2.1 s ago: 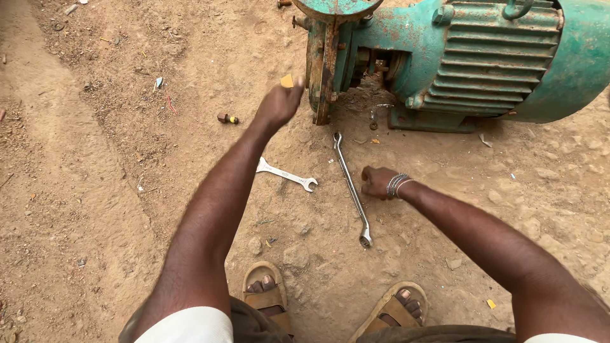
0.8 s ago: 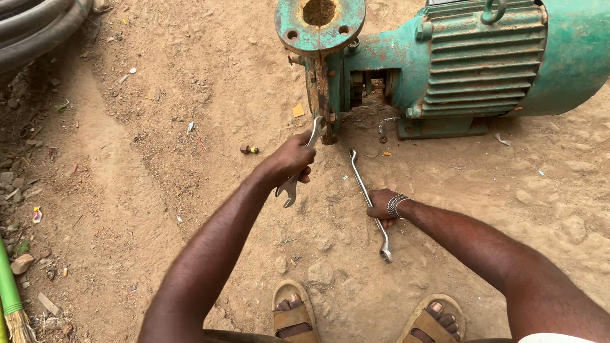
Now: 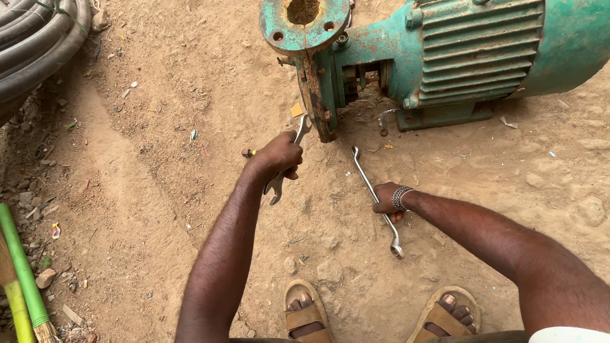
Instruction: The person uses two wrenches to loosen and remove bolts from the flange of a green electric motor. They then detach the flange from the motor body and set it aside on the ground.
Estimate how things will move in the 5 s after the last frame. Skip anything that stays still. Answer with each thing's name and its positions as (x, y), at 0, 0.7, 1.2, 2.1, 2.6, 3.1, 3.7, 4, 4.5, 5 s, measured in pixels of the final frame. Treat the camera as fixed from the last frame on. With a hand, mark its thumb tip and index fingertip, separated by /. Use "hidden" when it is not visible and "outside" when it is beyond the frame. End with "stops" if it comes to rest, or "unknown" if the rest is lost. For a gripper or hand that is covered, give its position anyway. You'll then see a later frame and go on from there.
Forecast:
silver open-ended wrench: (289, 158) (302, 142) (334, 136) (344, 135) (347, 134) (340, 137) (330, 152) (329, 146) (329, 146) (329, 152)
long offset ring wrench: (376, 201) (368, 201) (382, 184) (368, 179) (365, 182) (372, 185) (380, 168) (375, 179) (387, 158) (348, 161)
left hand: (296, 154)/(291, 137) (311, 127)/(316, 127) (335, 117)/(340, 120) (350, 120)/(352, 119) (350, 118)/(347, 118) (345, 134)/(349, 126) (331, 142)/(329, 131) (331, 139)/(333, 131) (330, 138)/(332, 130) (335, 140)/(337, 138)
right hand: (377, 207)/(384, 204) (364, 207)/(367, 198) (379, 181)/(378, 192) (357, 182)/(363, 176) (367, 226)/(386, 176) (363, 213)/(371, 198) (380, 154)/(387, 145) (369, 171)/(365, 148) (362, 140)/(359, 144) (343, 146)/(347, 138)

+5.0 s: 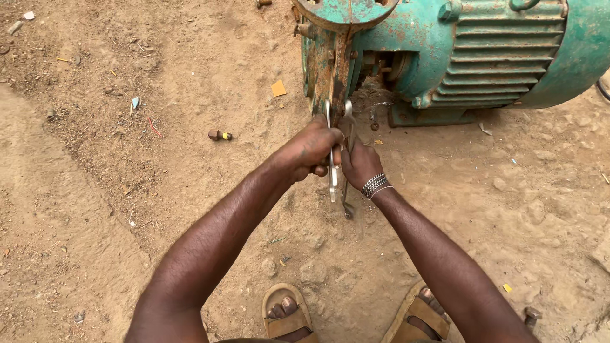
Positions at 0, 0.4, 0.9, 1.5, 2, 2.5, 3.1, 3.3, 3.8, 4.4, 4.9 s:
silver open-ended wrench: (331, 151) (335, 155) (328, 145) (336, 118) (329, 146) (325, 138) (343, 146) (323, 140) (339, 143) stops
long offset ring wrench: (347, 160) (378, 184) (405, 162) (347, 166) (389, 186) (412, 149) (360, 165) (381, 190) (394, 219) stops
left hand: (338, 137)/(335, 133) (341, 146)/(313, 109) (337, 142)/(314, 97) (347, 103)/(341, 110) (341, 139)/(319, 98) (336, 135)/(320, 94) (347, 130)/(320, 107) (330, 146)/(306, 109) (321, 106)/(319, 102) (322, 75)/(316, 82) (316, 76)/(318, 94)
right hand: (337, 142)/(341, 132) (371, 160)/(384, 132) (374, 136)/(361, 134) (336, 145)/(352, 107) (371, 158)/(373, 127) (367, 124)/(372, 133) (352, 140)/(364, 132) (371, 172)/(382, 157) (340, 89)/(338, 90) (327, 70)/(328, 99) (326, 92)/(331, 82)

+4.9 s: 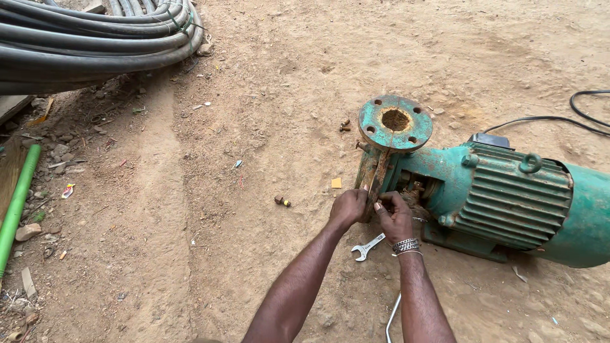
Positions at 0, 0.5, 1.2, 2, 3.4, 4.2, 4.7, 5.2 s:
rusty hex bolt: hidden hidden hidden hidden hidden hidden (374, 216) (394, 267)
left hand: (367, 183)/(366, 197) (368, 188)/(366, 200) (368, 187)/(366, 198) (364, 188)/(363, 207) (364, 186)/(361, 205) (365, 181)/(363, 203) (332, 176)/(336, 202) (353, 238)/(351, 233)
right hand: (370, 195)/(376, 190) (375, 188)/(373, 200) (375, 192)/(374, 199) (374, 196)/(380, 196) (377, 199)/(379, 196) (366, 217)/(375, 194) (365, 219)/(374, 195) (400, 255)/(412, 254)

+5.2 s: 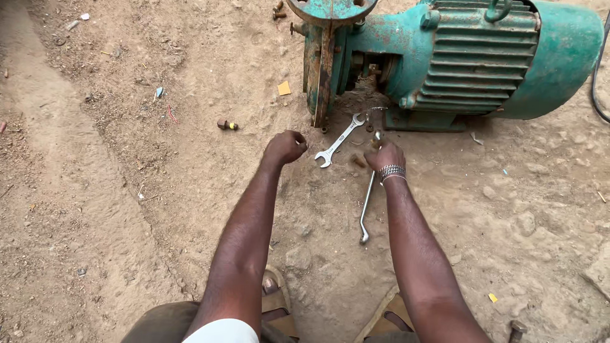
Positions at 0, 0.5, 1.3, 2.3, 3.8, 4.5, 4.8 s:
silver open-ended wrench: (340, 140) (347, 135) (270, 154) (290, 60) (291, 34) (314, 167) (292, 166)
long offset ring wrench: (369, 191) (378, 184) (369, 115) (332, 127) (421, 140) (387, 126) (375, 135)
rusty hex bolt: (358, 161) (371, 157) stops
left hand: (312, 144)/(310, 139) (342, 154)/(334, 132) (282, 146)/(278, 158) (323, 43)/(316, 39) (308, 31)/(304, 49) (331, 173)/(325, 175) (304, 162)/(308, 143)
right hand: (363, 149)/(374, 144) (369, 183)/(384, 175) (357, 128)/(378, 106) (347, 138)/(361, 109) (376, 145)/(392, 121) (372, 142)/(393, 118) (374, 153)/(393, 129)

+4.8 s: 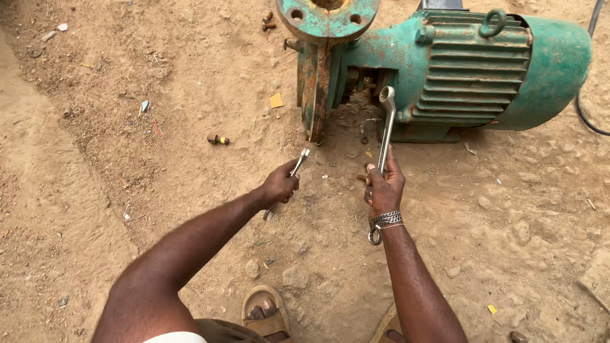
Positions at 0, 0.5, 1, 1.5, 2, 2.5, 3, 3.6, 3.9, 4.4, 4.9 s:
silver open-ended wrench: (287, 183) (303, 170) (300, 177) (309, 167) (317, 169) (318, 171) (316, 174) (312, 177) (313, 173) (316, 169) (317, 169)
long offset ring wrench: (382, 163) (360, 179) (358, 184) (354, 190) (348, 198) (339, 198) (334, 201) (329, 201) (333, 195) (348, 199) (344, 199)
left hand: (299, 177)/(302, 157) (307, 164)/(303, 149) (308, 164)/(306, 150) (317, 150)/(315, 147) (317, 155)/(308, 137) (320, 158)/(309, 137) (318, 159)/(305, 142) (314, 162)/(303, 144) (316, 157)/(304, 140) stops
right hand: (370, 168)/(389, 143) (350, 182)/(363, 160) (348, 187)/(359, 165) (344, 193)/(354, 170) (344, 200)/(348, 175) (333, 203)/(343, 173) (329, 204)/(339, 175) (317, 210)/(345, 185) (327, 183)/(331, 173) (339, 191)/(342, 178) (336, 195)/(341, 182)

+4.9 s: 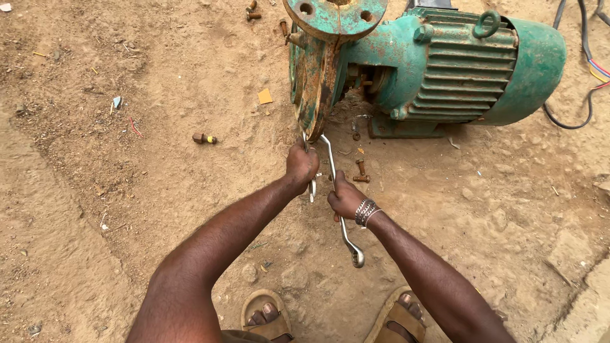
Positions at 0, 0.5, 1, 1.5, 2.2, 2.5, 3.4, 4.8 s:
long offset ring wrench: (337, 196) (327, 197) (324, 194) (340, 195) (329, 193) (333, 193) (348, 186) (342, 193)
right hand: (330, 192)/(333, 179) (320, 193)/(340, 160) (318, 175)/(325, 167) (327, 175)/(336, 152) (320, 181)/(327, 159) (329, 177)/(339, 160) (327, 174)/(334, 171) (324, 176)/(330, 164)

